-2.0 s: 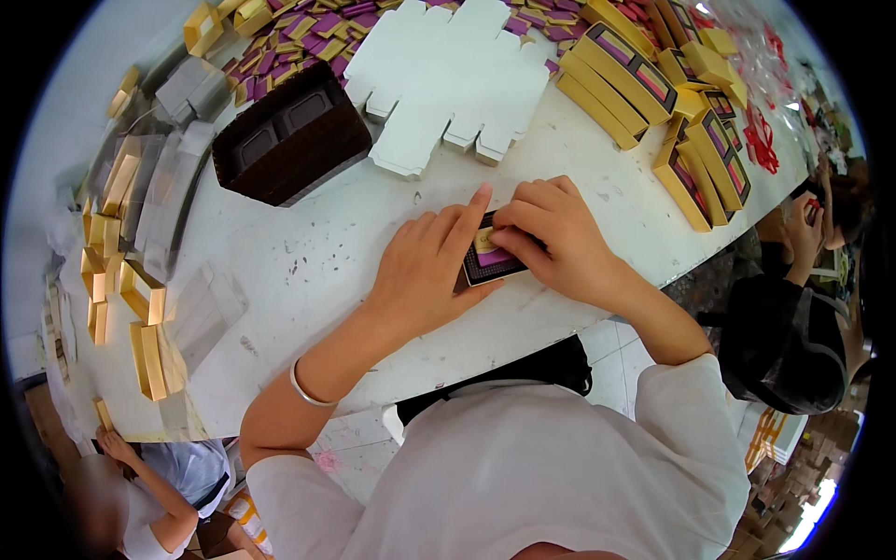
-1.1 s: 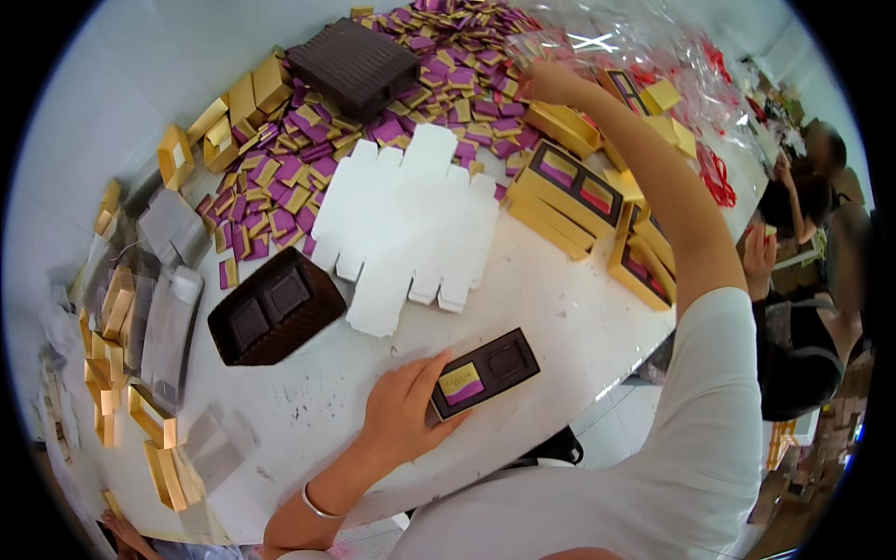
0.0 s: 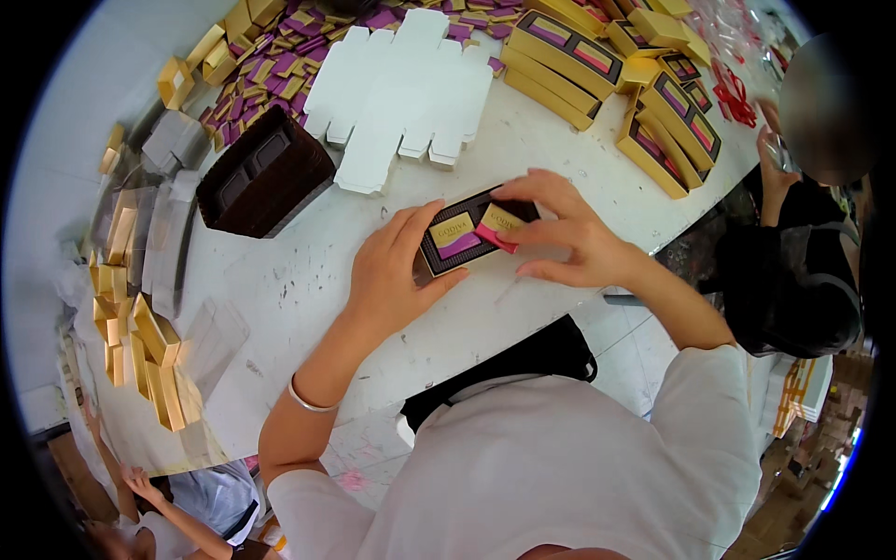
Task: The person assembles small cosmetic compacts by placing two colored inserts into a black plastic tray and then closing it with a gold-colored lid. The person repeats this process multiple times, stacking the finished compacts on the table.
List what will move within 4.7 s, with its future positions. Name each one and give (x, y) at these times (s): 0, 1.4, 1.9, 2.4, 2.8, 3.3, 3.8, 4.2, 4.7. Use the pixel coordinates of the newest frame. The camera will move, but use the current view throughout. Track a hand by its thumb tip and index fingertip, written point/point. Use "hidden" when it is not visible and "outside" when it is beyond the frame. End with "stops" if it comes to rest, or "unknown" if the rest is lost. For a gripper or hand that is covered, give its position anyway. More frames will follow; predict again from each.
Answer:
gold box with dark tray: (476, 231) (700, 114) stops
gold box base: (165, 396) (165, 396) (165, 396) (166, 396) (150, 409) (355, 283) (345, 286) (400, 255) (400, 254)
dark plastic tray: hidden hidden hidden (255, 144) (293, 123) (504, 160) (426, 254) (407, 238) (407, 245)
gold box base: hidden (139, 371) (139, 371) (142, 369) (134, 375) (487, 268) (513, 279) stops
left hand: (459, 273)/(438, 204) (262, 193)/(233, 148) (255, 183)/(208, 162) (192, 354)/(161, 362) (164, 380)/(155, 380) (456, 351)/(454, 309) (372, 309)/(347, 247) (400, 285)/(366, 213) (399, 284)/(371, 225)
right hand: (527, 258)/(511, 237) (694, 145)/(713, 121) (351, 160)/(302, 124) (305, 141)/(303, 133) (355, 122)/(373, 132) (540, 140)/(515, 129) (424, 223)/(443, 236) (403, 227)/(415, 216) (397, 225)/(397, 211)

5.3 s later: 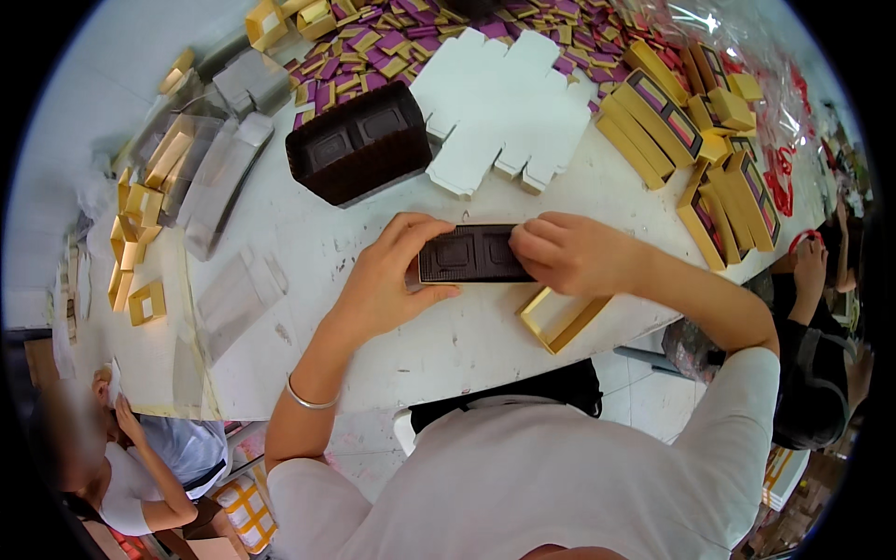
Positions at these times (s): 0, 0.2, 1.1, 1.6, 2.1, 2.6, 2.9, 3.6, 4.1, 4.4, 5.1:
purple and gold square: hidden hidden (462, 122) (456, 256) (460, 257) (456, 268) (461, 264) (461, 250) stops
pink and gold square: hidden hidden hidden hidden hidden hidden (610, 24) (511, 238) (548, 221) (525, 224) (509, 235)
left hand: (453, 294)/(446, 230) (456, 295)/(446, 229) (464, 288)/(449, 220) (464, 289)/(448, 214) (462, 296)/(449, 221) (456, 306)/(443, 226) (456, 300)/(444, 225) (461, 287)/(450, 208) (461, 290)/(449, 211) stops
right hand: (547, 272)/(526, 248) (533, 310)/(518, 256) (478, 112)/(460, 92) (472, 251)/(470, 245) (622, 20)/(618, 14) (597, 43)/(603, 37) (609, 41)/(604, 23) (535, 263)/(514, 249) (555, 225)/(540, 189) (544, 247)/(536, 220) (515, 255)/(524, 234)

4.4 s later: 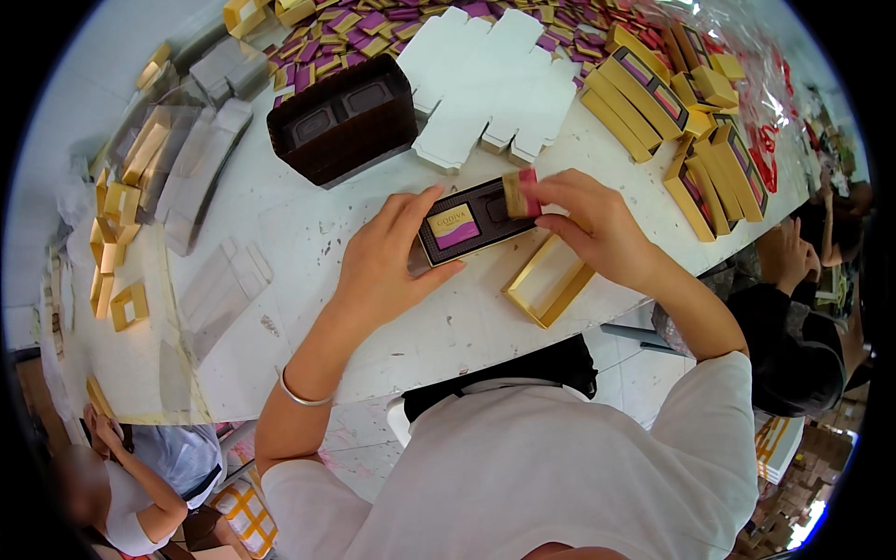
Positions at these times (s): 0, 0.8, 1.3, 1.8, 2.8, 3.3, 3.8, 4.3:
gold box base: (477, 220) (476, 221) (658, 210) stops
dark plastic tray: (479, 218) (478, 218) (665, 211) stops
purple and gold square: (452, 227) (451, 226) (653, 204) stops
pink and gold square: (521, 193) (501, 206) (680, 223) stops
gold box base: (554, 276) (554, 276) (561, 264) (474, 239) (492, 238) (489, 250) stops
dark plastic tray: hidden hidden hidden (336, 109) (491, 237) stops
left hand: (453, 267)/(438, 187) (459, 267)/(442, 191) (546, 351)/(554, 263) (437, 287)/(431, 208) (451, 282)/(445, 207) (455, 289)/(453, 213) (465, 298)/(458, 213) (459, 290)/(449, 210)
right hand: (537, 219)/(529, 192) (507, 230)/(516, 208) (674, 240)/(683, 219) (411, 115)/(411, 110) (539, 221)/(520, 186) (550, 299)/(525, 239) (421, 34)/(432, 17) (442, 17)/(429, 4)

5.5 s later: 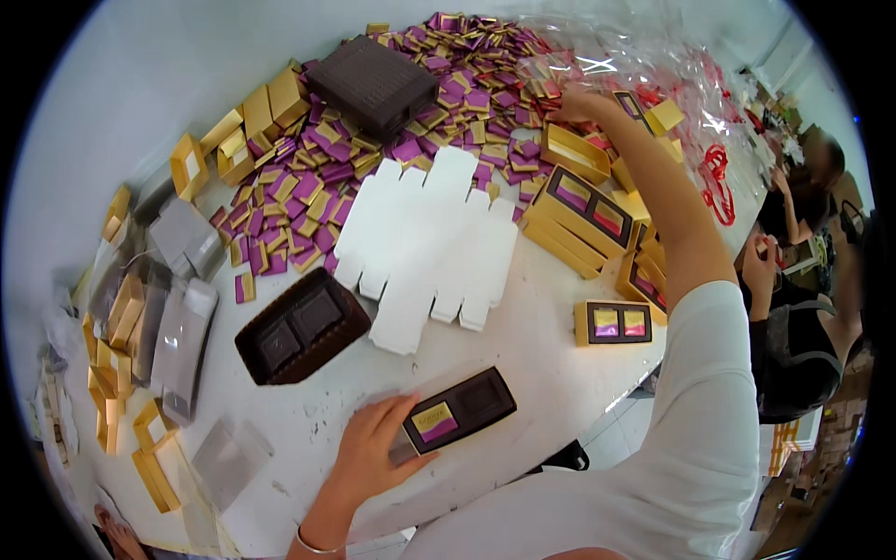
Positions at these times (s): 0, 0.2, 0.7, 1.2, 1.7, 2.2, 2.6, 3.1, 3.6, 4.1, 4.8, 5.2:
gold box base: (458, 412) (454, 413) (453, 403) (460, 401) (457, 400) (598, 338) (625, 312) stops
dark plastic tray: (459, 409) (455, 411) (455, 401) (461, 398) (458, 397) (598, 337) (630, 310) stops
purple and gold square: (434, 421) (431, 425) (429, 413) (438, 407) (438, 410) (580, 334) (591, 325) (604, 315) (615, 305) stops
pink and gold square: hidden hidden (545, 106) (485, 380) (477, 393) (623, 343) (630, 335) (638, 325) (646, 316) stops
gold box base: (153, 424) (153, 424) (153, 424) (153, 424) (153, 424) (153, 424) (153, 424) (162, 407) (146, 451) (451, 437) (479, 381) (495, 379)
left hand: (435, 453)/(418, 396) (431, 454)/(410, 398) (433, 447)/(409, 389) (434, 442)/(419, 388) (434, 442)/(420, 387) (456, 476)/(441, 424) (358, 486)/(337, 465) (176, 431)/(143, 404) (185, 478)/(172, 471) (452, 467)/(432, 417) (462, 421)/(445, 367) (474, 422)/(458, 365)
right hand: (561, 114)/(571, 103) (553, 112)/(558, 105) (574, 113)/(557, 114) (491, 372)/(506, 371) (489, 425)/(480, 388) (602, 381)/(618, 348) (627, 371)/(647, 339) (528, 419)/(522, 404) (513, 440)/(516, 416) (478, 442)/(467, 403) (336, 242)/(333, 225) (363, 125)/(380, 112)

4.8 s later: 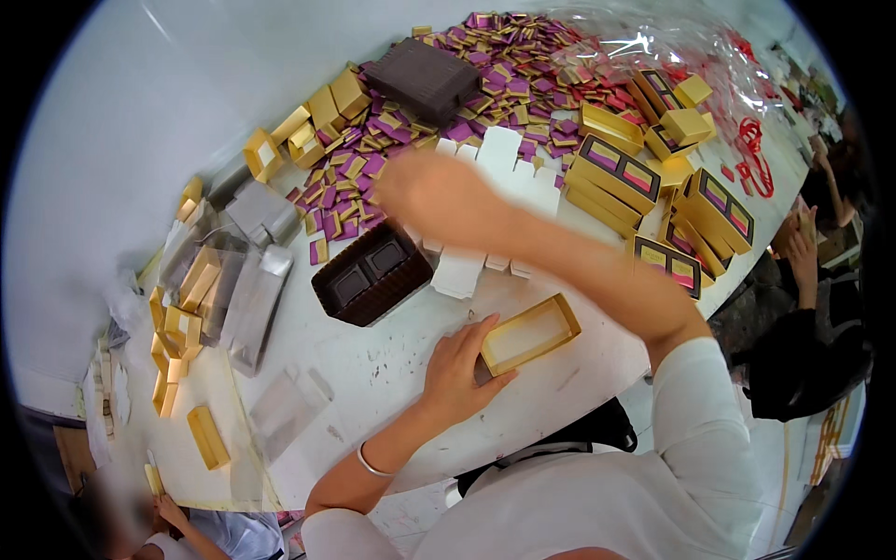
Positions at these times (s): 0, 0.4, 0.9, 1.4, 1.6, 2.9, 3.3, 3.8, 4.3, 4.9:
gold box base: (528, 336) (541, 333) (537, 335) (530, 343) (526, 344) (537, 345) (539, 346) (529, 350) (489, 353) (534, 366)
dark plastic tray: hidden hidden (362, 265) (565, 321) (552, 338) (537, 342) (539, 343) (533, 347) (491, 353) (530, 368)
purple and gold square: hidden hidden hidden hidden hidden hidden hidden (484, 193) (498, 358) (517, 375)
left hand: (511, 373)/(496, 318) (522, 372)/(507, 315) (517, 374)/(501, 316) (517, 373)/(491, 301) (513, 377)/(495, 305) (517, 383)/(506, 320) (520, 383)/(510, 322) (510, 385)/(500, 329) (487, 386)/(473, 327) (509, 403)/(497, 338)
right hand: (399, 203)/(396, 190) (416, 114)/(430, 103) (417, 276)/(406, 274) (557, 310)/(553, 300) (554, 335)/(533, 324) (563, 305)/(545, 248) (542, 140)/(542, 131) (508, 215)/(497, 201) (512, 374)/(497, 351) (543, 387)/(531, 375)

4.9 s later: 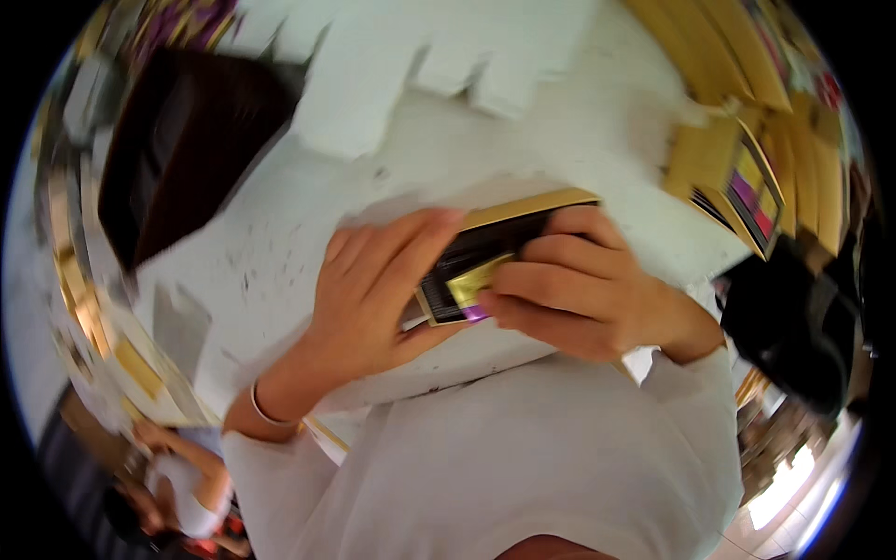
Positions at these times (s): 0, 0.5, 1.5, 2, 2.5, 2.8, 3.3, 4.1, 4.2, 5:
gold box base: (507, 252) (509, 265) (510, 253) (504, 251) (512, 236) (519, 233) (509, 233) (761, 183) stops
dark plastic tray: (501, 266) (495, 280) (517, 253) (511, 251) (517, 236) (523, 233) (515, 236) (775, 190) stops
purple and gold square: (479, 287) (452, 286) (480, 269) (476, 266) (483, 273) (484, 276) (488, 283) hidden hidden (792, 225)
pink and gold square: hidden hidden hidden hidden (612, 247) (565, 260) (581, 271) hidden hidden (808, 285)
gold box base: hidden hidden hidden hidden (129, 338) (129, 338) (129, 338) (129, 338) (129, 338) (231, 316)
left hand: (461, 308)/(448, 211) (469, 324)/(468, 228) (453, 297)/(440, 212) (449, 295)/(434, 214) (467, 282)/(454, 196) (476, 277)/(459, 189) (453, 275)/(445, 191) (485, 291)/(500, 261) (480, 315)/(490, 311) (252, 354)/(248, 356)
right hand: (518, 312)/(503, 297) (511, 312)/(499, 308) outside unknown

